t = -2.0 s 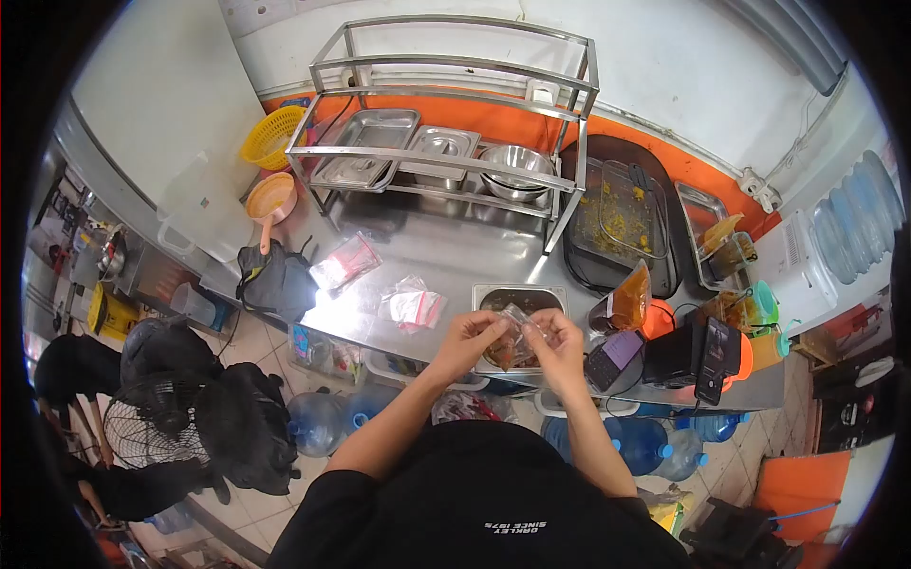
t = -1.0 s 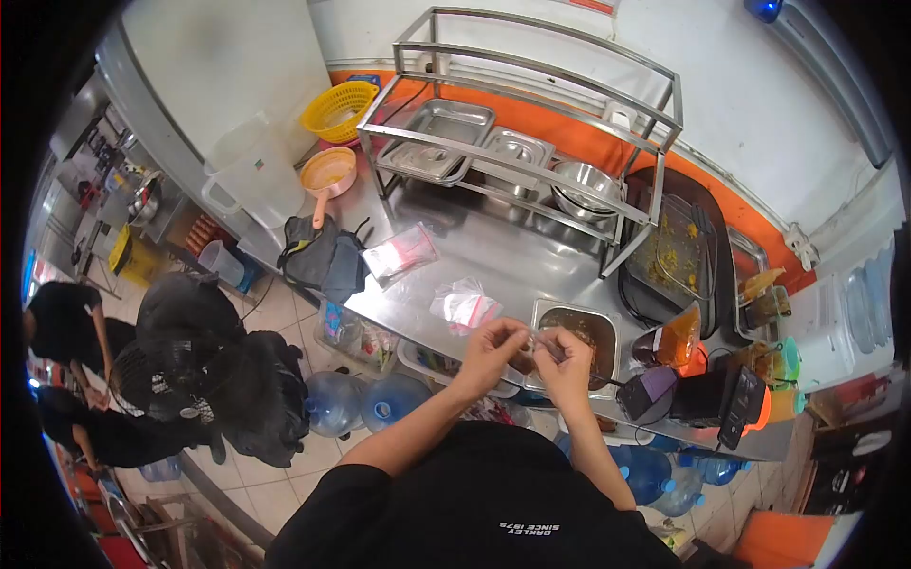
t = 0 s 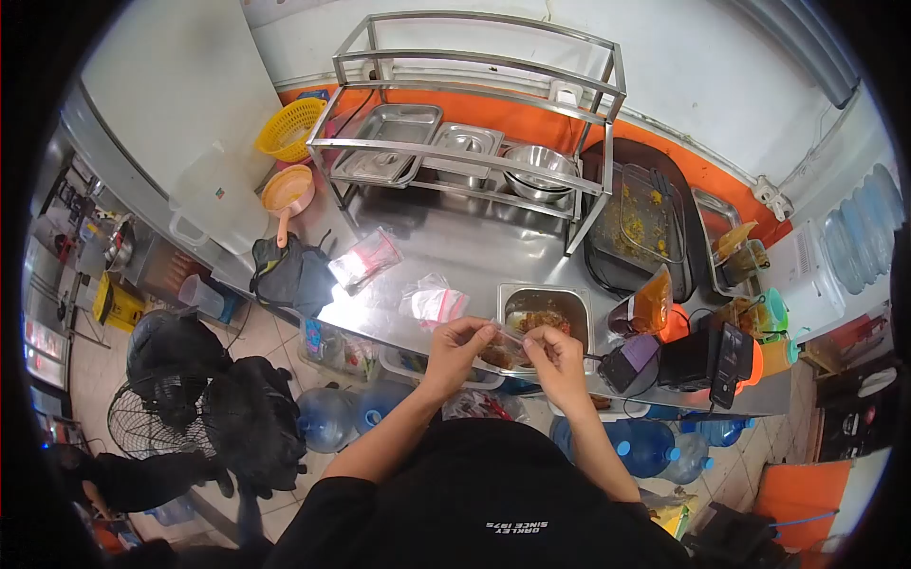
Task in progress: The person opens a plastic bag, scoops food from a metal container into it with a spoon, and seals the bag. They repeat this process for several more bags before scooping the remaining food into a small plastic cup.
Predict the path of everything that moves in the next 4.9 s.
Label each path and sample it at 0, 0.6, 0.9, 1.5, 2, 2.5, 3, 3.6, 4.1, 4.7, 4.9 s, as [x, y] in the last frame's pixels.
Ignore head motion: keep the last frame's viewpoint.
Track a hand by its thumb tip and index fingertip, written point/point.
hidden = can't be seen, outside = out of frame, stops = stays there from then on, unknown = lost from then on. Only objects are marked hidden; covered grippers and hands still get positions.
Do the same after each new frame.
small clear zip bag: [503, 347] [514, 349] [512, 358] [476, 282] stops
small clear zip bag: hidden hidden hidden hidden [450, 314] [521, 339] [528, 349] [529, 358] [532, 337] [532, 350] [529, 361]
left hand: [491, 327]/[497, 326] [505, 333]/[504, 336] [516, 340]/[518, 341] [427, 252]/[437, 251] [460, 309]/[457, 303] [506, 336]/[504, 337] [531, 359]/[523, 359] [513, 356]/[507, 347] [518, 349]/[514, 340] [515, 340]/[519, 343] [527, 331]/[528, 339]
right hand: [525, 339]/[528, 342] [543, 352]/[545, 350] [525, 347]/[528, 343] [551, 350]/[552, 352] [522, 335]/[523, 333] [533, 338]/[535, 340] [524, 359]/[526, 364] [542, 355]/[552, 362] [545, 350]/[550, 343] [552, 343]/[547, 342] [546, 342]/[534, 352]

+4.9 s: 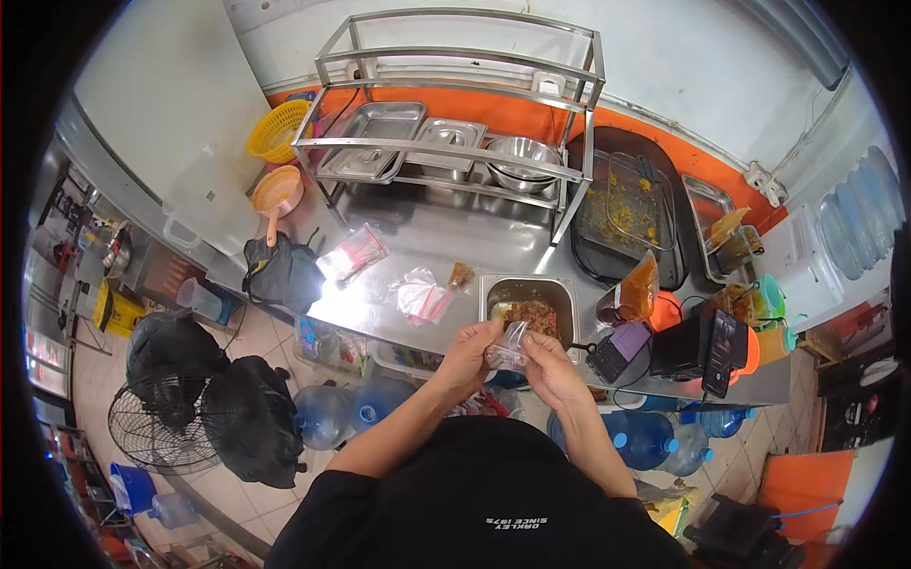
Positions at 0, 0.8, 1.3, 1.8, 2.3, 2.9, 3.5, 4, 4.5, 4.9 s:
small clear zip bag: [507, 350] [505, 369] [496, 357] [458, 347] [465, 362] [469, 368] [472, 370] stops
black spoon: [505, 330] [505, 330] [505, 330] [528, 310] [514, 312] [510, 336] [522, 329] [527, 350] [509, 347] [510, 349]
left hand: [504, 319]/[506, 328] [506, 378]/[515, 337] [502, 364]/[493, 341] [476, 352]/[467, 341] [483, 368]/[480, 354] [487, 373]/[482, 357] [490, 375]/[483, 358] [491, 379]/[484, 365] stops
right hand: [523, 331]/[512, 340] [513, 355]/[517, 341] [513, 349]/[516, 339] [551, 322]/[550, 323] [537, 325]/[538, 324] [540, 361]/[538, 350] [546, 358]/[542, 358] [549, 362]/[549, 364] [538, 357]/[537, 356] [542, 357]/[540, 357]

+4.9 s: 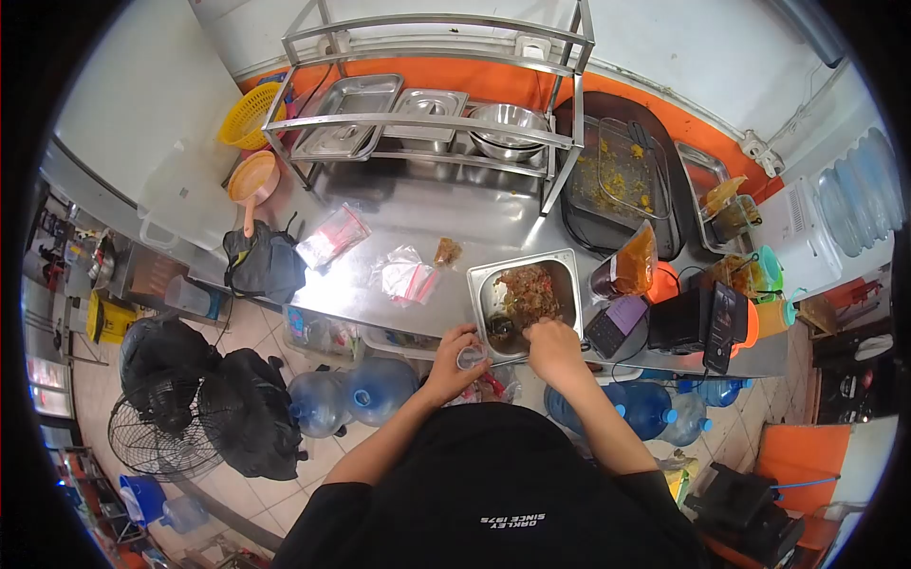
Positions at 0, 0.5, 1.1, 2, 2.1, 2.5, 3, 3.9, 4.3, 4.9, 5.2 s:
small clear zip bag: [468, 357] [471, 356] [478, 357] [444, 276] [462, 271] [520, 284] [512, 276] [497, 270] [480, 271] [490, 295] [497, 303]
black spoon: [503, 327] [510, 319] [502, 328] [523, 293] [522, 287] [535, 291] [515, 278] [502, 266] [512, 253] [566, 313] [566, 313]
square metal food container: [525, 303] [525, 303] [530, 297] [508, 284] stops
left hand: [488, 362]/[477, 346] [487, 359]/[478, 344] [495, 359]/[486, 342] [458, 287]/[451, 271] [467, 281]/[464, 264] [518, 298]/[521, 277] [531, 289]/[524, 264] [511, 279]/[510, 260] [495, 281]/[489, 268] [505, 300]/[485, 271] [481, 290]/[490, 289]
right hand: [536, 336]/[534, 335] [543, 331]/[540, 332] [526, 350]/[525, 348] [556, 308]/[547, 303] [561, 304]/[553, 303] [553, 287]/[558, 287] [556, 278]/[555, 271] [550, 279]/[553, 277] [558, 280]/[561, 282] [501, 297]/[491, 295] [516, 299]/[512, 298]

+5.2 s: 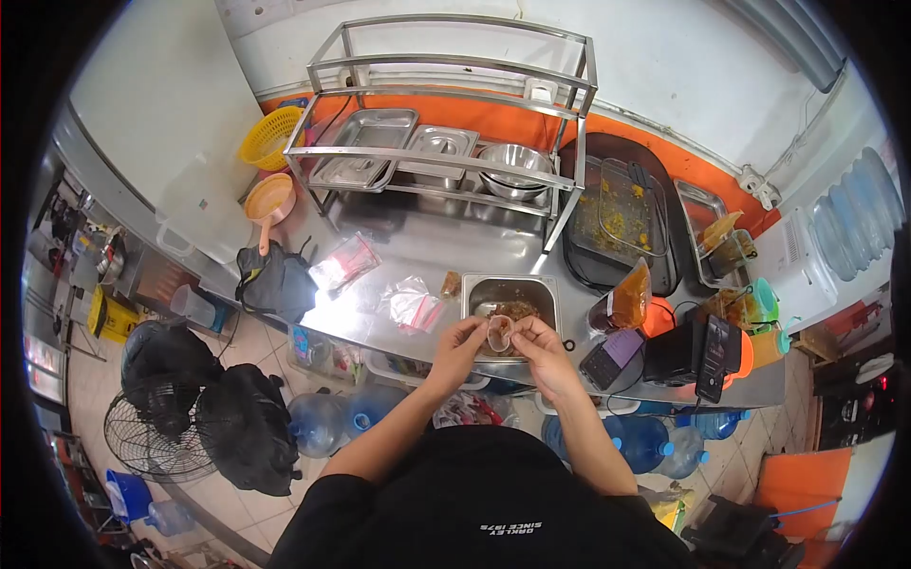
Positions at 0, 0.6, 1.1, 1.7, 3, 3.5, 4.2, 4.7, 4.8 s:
small clear zip bag: [498, 334] [509, 339] [509, 342] [513, 343] [488, 336] [429, 284] stops
small clear zip bag: hidden hidden hidden hidden hidden hidden [496, 328] [514, 340] [514, 341]
left hand: [485, 321]/[493, 320] [504, 332]/[502, 330] [499, 334]/[508, 313] [511, 334]/[516, 329] [466, 317]/[467, 319] [404, 305]/[403, 299] [485, 326]/[485, 311] [515, 346]/[499, 351] [511, 343]/[503, 352]
right hand: [516, 329]/[513, 329] [516, 343]/[521, 341] [524, 333]/[517, 328] [538, 321]/[538, 321] [511, 346]/[518, 347] [528, 339]/[529, 343] [504, 331]/[501, 336] [505, 348]/[514, 358] [506, 351]/[514, 359]

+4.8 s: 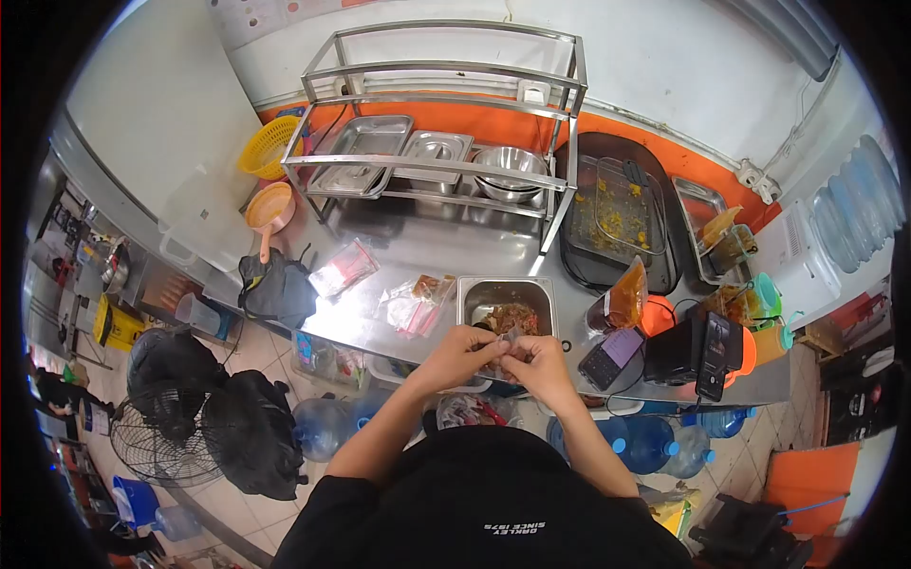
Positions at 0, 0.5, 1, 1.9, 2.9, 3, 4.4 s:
small clear zip bag: [508, 343] [504, 351] [507, 341] [489, 336] [478, 369] [476, 364] [443, 330]
black spoon: [564, 346] [564, 346] [564, 346] [564, 346] [564, 346] [564, 346] [497, 313]
left hand: [504, 344]/[497, 354] [497, 359]/[487, 358] [498, 339]/[490, 337] [479, 327]/[482, 335] [490, 382]/[496, 329] [487, 371]/[487, 329] [460, 340]/[453, 330]
right hand: [500, 353]/[508, 360] [510, 352]/[518, 355] [509, 341]/[510, 332] [504, 336]/[497, 331] [485, 347]/[490, 338] [484, 345]/[488, 334] [534, 334]/[535, 329]

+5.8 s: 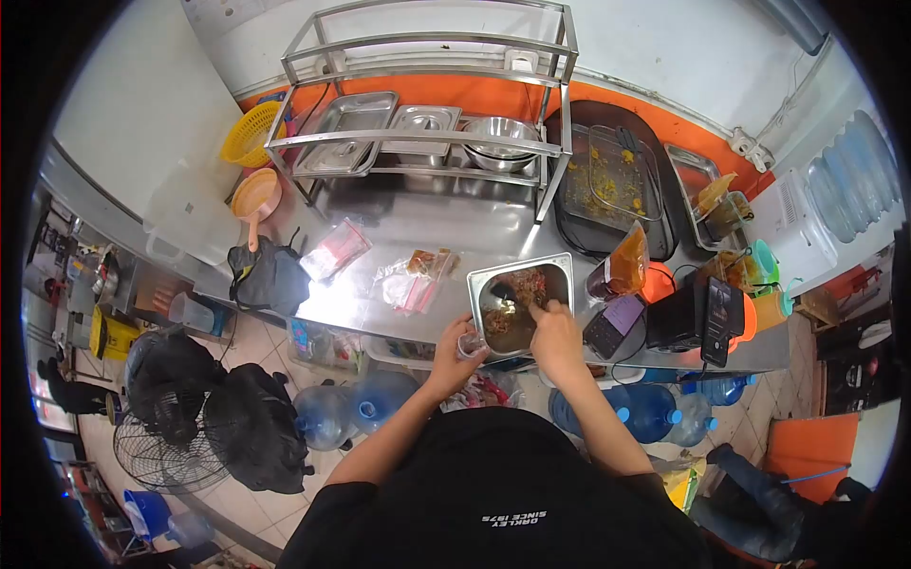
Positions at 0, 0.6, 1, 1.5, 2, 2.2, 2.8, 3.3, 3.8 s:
small clear zip bag: [471, 344] [470, 344] [470, 346] [473, 348] [477, 350] [478, 352] [478, 358] [446, 324] [479, 292]
black spoon: [505, 292] [499, 310] [502, 313] [494, 315] [501, 329] [502, 329] [492, 305] [485, 284] [511, 292]
left hand: [485, 347]/[475, 335] [486, 348]/[474, 335] [484, 350]/[474, 336] [486, 352]/[475, 338] [491, 354]/[480, 344] [492, 356]/[480, 346] [494, 364]/[484, 352] [464, 331]/[457, 322] [484, 302]/[479, 278]
right hand: [540, 324]/[534, 318] [534, 336]/[531, 334] [539, 342]/[531, 332] [532, 340]/[522, 326] [538, 351]/[529, 343] [537, 350]/[534, 348] [509, 332]/[502, 319] [516, 325]/[508, 308] [555, 298]/[556, 304]

